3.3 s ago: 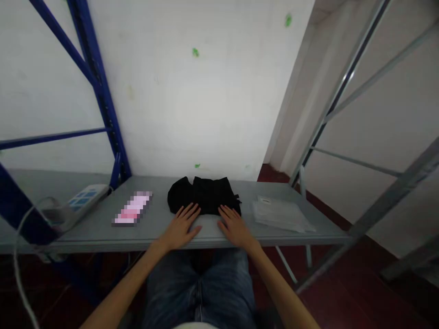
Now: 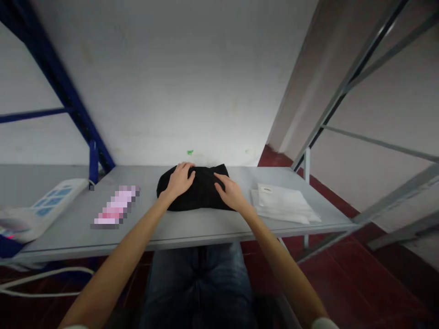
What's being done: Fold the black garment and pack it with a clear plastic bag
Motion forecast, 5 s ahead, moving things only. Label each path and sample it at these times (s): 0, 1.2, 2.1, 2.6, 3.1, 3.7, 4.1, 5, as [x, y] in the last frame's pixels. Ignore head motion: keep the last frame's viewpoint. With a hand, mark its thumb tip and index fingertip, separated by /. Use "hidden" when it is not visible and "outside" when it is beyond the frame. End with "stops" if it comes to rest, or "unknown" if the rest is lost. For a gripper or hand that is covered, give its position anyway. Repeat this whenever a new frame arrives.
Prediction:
left hand: [193, 171]/[195, 167] [191, 170]/[190, 166] [168, 173]/[172, 171] [155, 200]/[159, 198] [159, 177]/[156, 179] [165, 183]/[158, 176] [174, 169]/[167, 164] [188, 192]/[189, 182]
right hand: [216, 185]/[212, 173] [230, 173]/[224, 168] [232, 201]/[226, 198] [240, 204]/[233, 201] [238, 178]/[234, 176] [184, 179]/[185, 171] [182, 184]/[187, 175] [201, 185]/[200, 178]

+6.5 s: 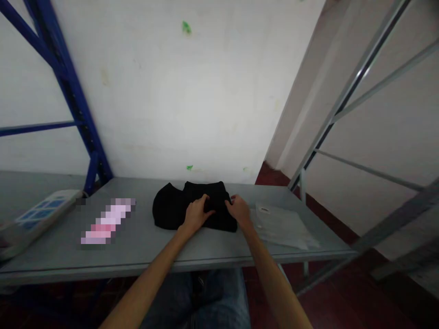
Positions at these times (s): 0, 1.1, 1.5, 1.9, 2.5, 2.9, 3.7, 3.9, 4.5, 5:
black garment: [214, 206] [203, 210] [202, 211] [201, 209] [200, 208] [201, 208] [201, 208] [201, 208] [201, 208] hidden
clear plastic bag: [283, 225] [283, 225] [283, 225] [283, 225] [239, 228] [244, 228] [251, 231] [246, 226] [229, 218] [209, 213]
left hand: [213, 212]/[210, 202] [194, 214]/[196, 216] [197, 217]/[199, 213] [201, 216]/[199, 215] [198, 218]/[200, 212] [210, 228]/[215, 224] [213, 230]/[219, 225] [219, 229]/[220, 226] [210, 227]/[211, 228] [192, 223]/[191, 216]
right hand: [227, 201]/[231, 199] [212, 208]/[209, 199] [255, 221]/[252, 215] [261, 225]/[257, 224] [199, 219]/[194, 217] [217, 233]/[217, 226] [224, 229]/[222, 230] [225, 228]/[222, 227] [222, 229]/[219, 227] [241, 217]/[236, 214]

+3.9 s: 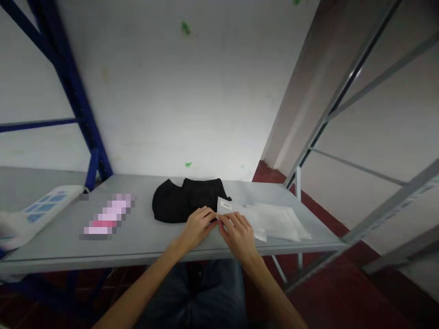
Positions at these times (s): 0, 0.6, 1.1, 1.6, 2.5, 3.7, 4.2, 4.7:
clear plastic bag: [241, 217] [225, 208] [206, 204] [208, 205] [192, 186] [181, 187] stops
left hand: [215, 220]/[216, 218] [207, 218]/[208, 219] [190, 214]/[189, 208] [196, 212]/[197, 214] [187, 198]/[189, 196] [177, 197]/[183, 191] [178, 198]/[184, 191] [184, 202]/[191, 193]
right hand: [222, 220]/[219, 218] [218, 220]/[216, 219] [237, 209]/[232, 207] [236, 211]/[231, 206] [194, 198]/[194, 183] [207, 198]/[212, 197] [204, 195]/[208, 192] unknown

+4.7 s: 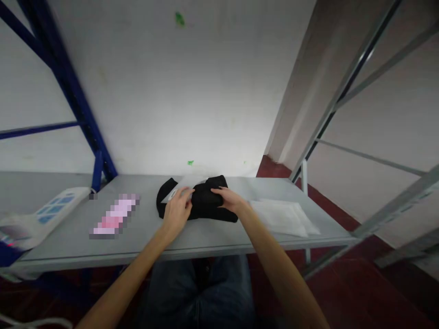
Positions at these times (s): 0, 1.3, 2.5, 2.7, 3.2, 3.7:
black garment: hidden [197, 197] [197, 198] [198, 198] [207, 198] [206, 196]
clear plastic bag: [184, 186] [191, 191] [194, 197] [195, 198] [205, 198] [206, 196]
left hand: [188, 200]/[195, 191] [191, 203]/[194, 193] [210, 209]/[214, 203] [213, 209]/[214, 208] [191, 207]/[193, 210] [189, 209]/[189, 204]

